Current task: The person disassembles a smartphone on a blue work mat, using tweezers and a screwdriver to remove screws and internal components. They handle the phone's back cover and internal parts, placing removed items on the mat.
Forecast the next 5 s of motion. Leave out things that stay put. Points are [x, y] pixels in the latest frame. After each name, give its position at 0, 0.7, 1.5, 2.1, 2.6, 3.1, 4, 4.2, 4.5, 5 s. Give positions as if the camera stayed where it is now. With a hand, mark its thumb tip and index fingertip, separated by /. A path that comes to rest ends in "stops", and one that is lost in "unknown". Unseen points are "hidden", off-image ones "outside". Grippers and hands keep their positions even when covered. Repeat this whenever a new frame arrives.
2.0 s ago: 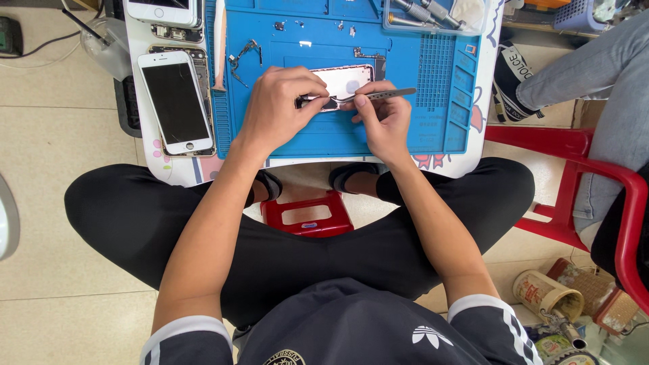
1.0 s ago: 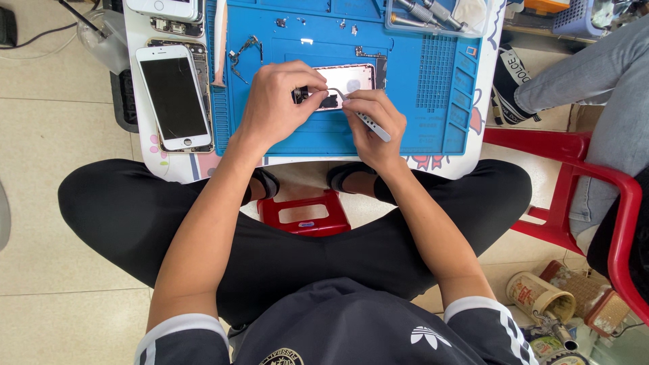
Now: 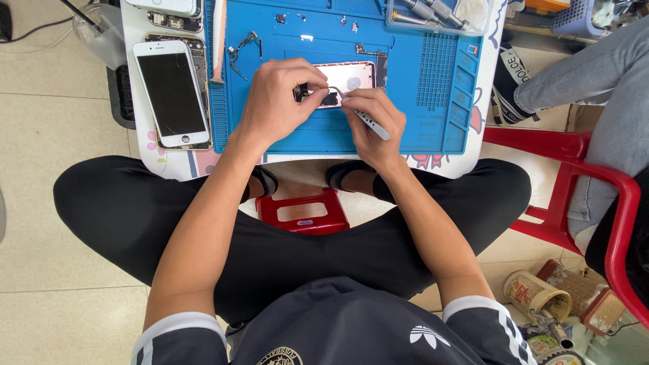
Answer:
curved metal tweezers: [363, 117] [363, 98] [356, 101] [356, 101] [356, 102] [411, 103] [434, 117] stops
left hand: [327, 89]/[329, 88] [314, 91]/[314, 75] [314, 91]/[314, 76] [314, 91]/[315, 75] [314, 91]/[314, 76] [314, 93]/[313, 78] [161, 215]/[130, 190] [205, 256]/[185, 229] [211, 306]/[216, 274] [216, 317]/[200, 282]
right hand: [345, 103]/[343, 103] [344, 97]/[341, 102] [336, 100]/[335, 98] [337, 100]/[335, 98] [336, 101]/[334, 98] [386, 90]/[383, 83] [489, 142]/[506, 127] [495, 197]/[531, 180] [493, 206]/[527, 194] [513, 198]/[516, 185]

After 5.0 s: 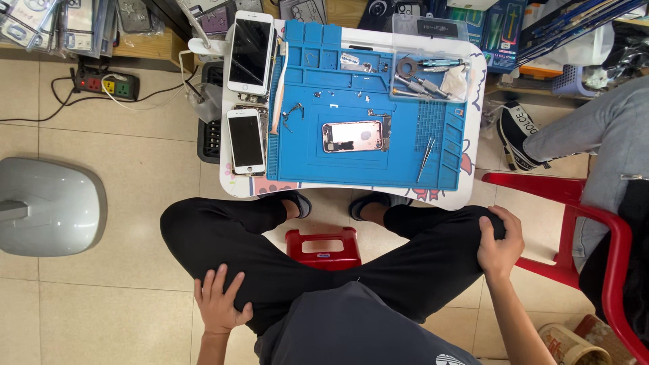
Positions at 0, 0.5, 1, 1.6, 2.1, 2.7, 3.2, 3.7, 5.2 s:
left hand: [251, 302]/[242, 273] [240, 275]/[208, 258] [177, 178]/[171, 178] [153, 115]/[164, 124] [171, 109]/[170, 113] [182, 115]/[180, 129] [203, 152]/[195, 151] [203, 140]/[194, 142] [239, 104]/[225, 114]
right hand: [487, 220]/[491, 211] [441, 264]/[482, 257] [488, 197]/[491, 200] [540, 140]/[532, 145] [511, 136]/[508, 133] [494, 138]/[500, 147] [471, 191]/[482, 193] [484, 149]/[500, 166] [494, 106]/[491, 109]

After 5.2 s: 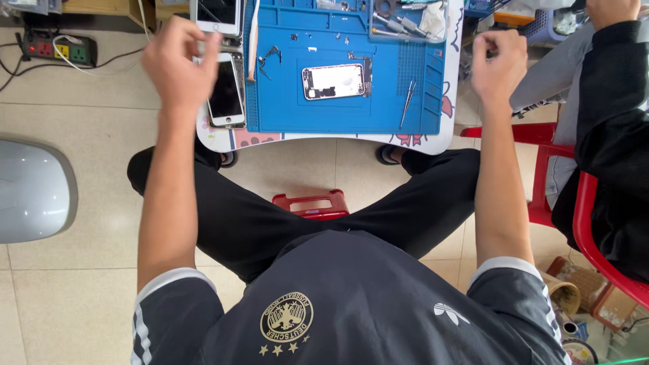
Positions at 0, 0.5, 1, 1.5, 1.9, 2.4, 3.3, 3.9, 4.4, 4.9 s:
silver precision screwdriver: [409, 25] [409, 27] [411, 28] [349, 100] [349, 86] [339, 80] [334, 80] [329, 82] [326, 79] [318, 81]
left hand: [216, 29]/[202, 41] [320, 103]/[316, 76] [317, 98]/[315, 82] [314, 94]/[312, 83] [313, 94]/[311, 83] [313, 93]/[310, 82] [316, 95]/[310, 86] [316, 94]/[311, 83] [317, 94]/[312, 86] [316, 95]/[312, 88]
right hand: [480, 37]/[478, 41] [407, 26]/[409, 19] [404, 24]/[406, 21] [337, 98]/[337, 93] [330, 85]/[331, 81] [321, 77]/[323, 75] [320, 79]/[322, 77] [313, 79]/[317, 76] [311, 70]/[316, 65] [317, 66]/[312, 64]

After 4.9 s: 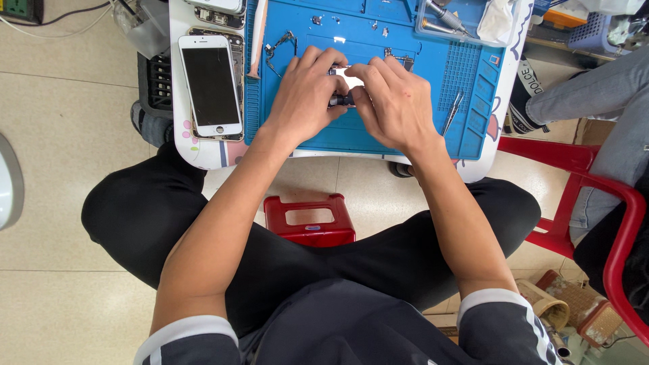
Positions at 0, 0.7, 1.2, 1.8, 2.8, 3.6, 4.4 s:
silver precision screwdriver: [351, 93] [352, 93] [350, 94] [351, 94] [523, 31] [479, 6] [474, 20]
right hand: [360, 81]/[353, 76] [352, 80]/[351, 73] [359, 79]/[347, 71] [355, 75]/[346, 74] [539, 21]/[529, 37] [494, 8]/[490, 4] [451, 117]/[464, 104]

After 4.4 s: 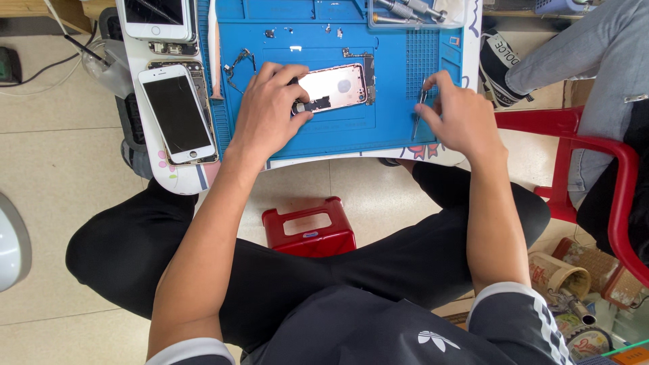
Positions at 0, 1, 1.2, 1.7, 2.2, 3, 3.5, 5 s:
curved metal tweezers: [419, 109] [459, 68] [423, 81] [425, 59] [420, 56] [374, 98] [389, 91] [364, 105]
left hand: [311, 116]/[304, 101] [311, 115]/[308, 97] [311, 115]/[310, 94] [311, 115]/[310, 95] [311, 114]/[310, 96] [330, 101]/[328, 98] [333, 97]/[331, 93] [316, 105]/[315, 92]
right hand: [418, 105]/[429, 90] [442, 65]/[432, 65] [414, 78]/[406, 74] [414, 54]/[411, 51] [411, 52]/[408, 48] [359, 102]/[350, 103] [372, 94]/[367, 91] [345, 107]/[341, 104]

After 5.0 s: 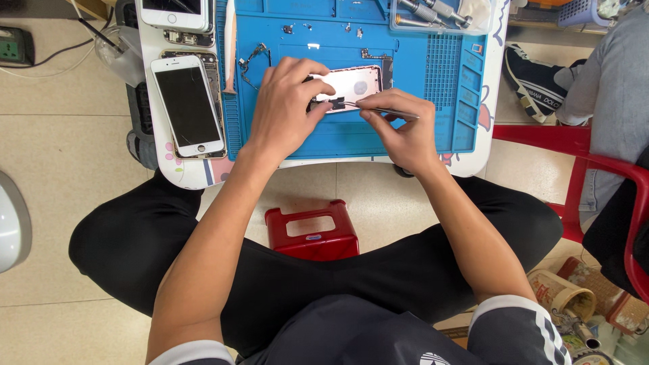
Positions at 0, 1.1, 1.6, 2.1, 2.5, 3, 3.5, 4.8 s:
curved metal tweezers: [383, 109] [357, 106] [358, 105] [356, 106] [360, 104] [423, 114] [407, 112] [403, 116]
silver precision screwdriver: [444, 9] [444, 9] [444, 9] [444, 9] [444, 9] [444, 9] [444, 9] [465, 5]
left hand: [331, 106]/[331, 93] [320, 106]/[319, 99] [320, 106]/[319, 97] [321, 105]/[319, 98] [321, 105]/[319, 97] [323, 116]/[318, 99] stops
right hand: [362, 110]/[358, 107] [345, 109]/[341, 106] [346, 109]/[343, 105] [346, 110]/[341, 106] [347, 108]/[345, 103] [423, 97]/[415, 94] [415, 114]/[408, 107] [460, 4]/[461, 3]

